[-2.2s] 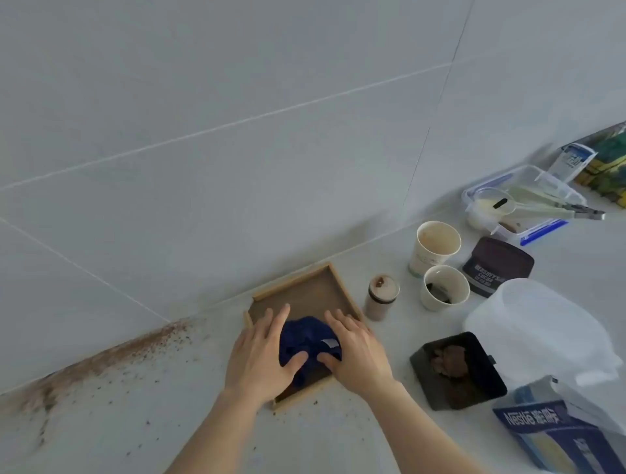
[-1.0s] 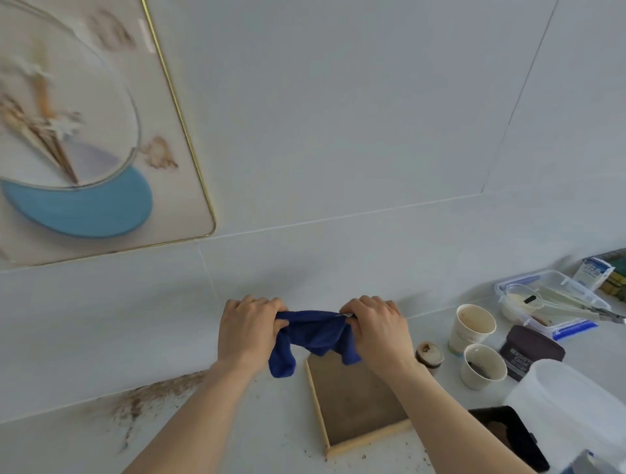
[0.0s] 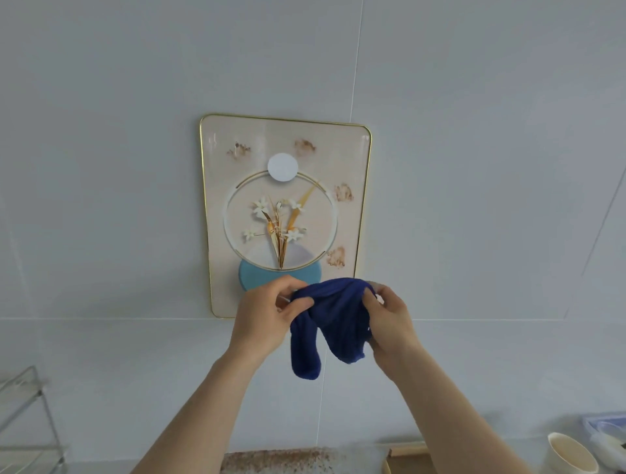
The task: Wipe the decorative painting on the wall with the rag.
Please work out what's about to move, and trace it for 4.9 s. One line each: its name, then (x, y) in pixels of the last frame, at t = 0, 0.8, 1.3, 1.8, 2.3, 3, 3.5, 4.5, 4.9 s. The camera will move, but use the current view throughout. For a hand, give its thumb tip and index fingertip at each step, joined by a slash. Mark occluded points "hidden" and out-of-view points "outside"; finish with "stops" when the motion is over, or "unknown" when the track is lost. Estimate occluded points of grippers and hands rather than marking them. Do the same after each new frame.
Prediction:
dark blue rag: (333, 317) (359, 268) (344, 248) (346, 272) (352, 250) (347, 296) (375, 254) (362, 192) (350, 219)
left hand: (309, 298)/(310, 293) (311, 265)/(313, 235) (309, 236)/(312, 208) (309, 238)/(312, 209) (309, 238)/(311, 209) (308, 238)/(310, 209) (308, 238)/(310, 209) (318, 218)/(308, 181) (317, 217)/(308, 180)
right hand: (364, 295)/(356, 293) (357, 265)/(370, 231) (329, 267)/(328, 244) (347, 281)/(327, 271) (354, 253)/(344, 242) (357, 310)/(341, 298) (380, 238)/(382, 224) (370, 194)/(355, 180) (357, 220)/(346, 210)

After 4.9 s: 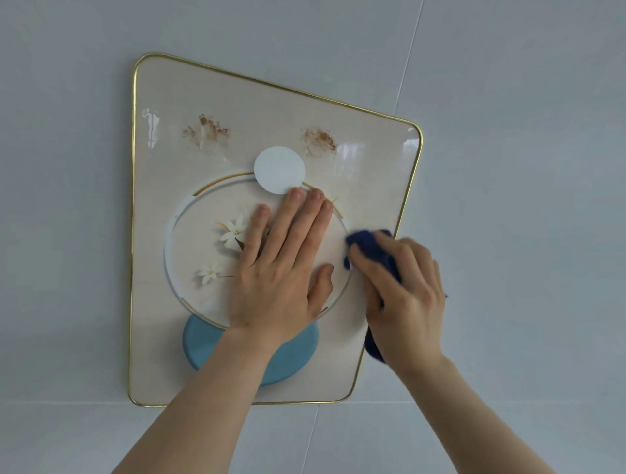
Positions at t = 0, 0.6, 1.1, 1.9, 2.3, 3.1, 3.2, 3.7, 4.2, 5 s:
dark blue rag: (374, 264) (371, 254) (362, 181) (353, 216) (319, 147) (321, 167) (335, 189) (341, 222) (204, 177) (214, 132)
left hand: (322, 255)/(316, 196) (321, 254)/(315, 195) (311, 242)/(288, 165) (302, 249)/(271, 177) (301, 250)/(270, 176) (304, 249)/(271, 177) (303, 248)/(271, 176) (274, 236)/(224, 148) (224, 227)/(128, 123) (227, 228)/(128, 120)
right hand: (380, 264)/(367, 248) (375, 253)/(363, 235) (357, 173)/(347, 156) (356, 207)/(340, 188) (315, 135)/(302, 114) (331, 169)/(310, 141) (343, 194)/(324, 163) (331, 196)/(323, 176) (205, 170)/(183, 148) (226, 134)/(193, 101)

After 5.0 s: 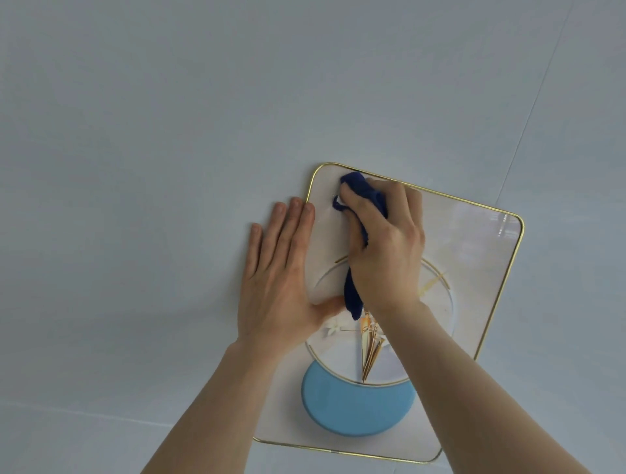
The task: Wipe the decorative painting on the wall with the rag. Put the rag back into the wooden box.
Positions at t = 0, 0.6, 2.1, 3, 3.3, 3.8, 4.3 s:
dark blue rag: (360, 215) (347, 228) (421, 270) outside outside outside outside
left hand: (358, 291)/(298, 201) (353, 285)/(296, 203) (356, 292)/(295, 200) outside outside outside outside
right hand: (366, 216)/(350, 192) (352, 225)/(336, 212) (424, 251)/(417, 232) outside outside outside outside

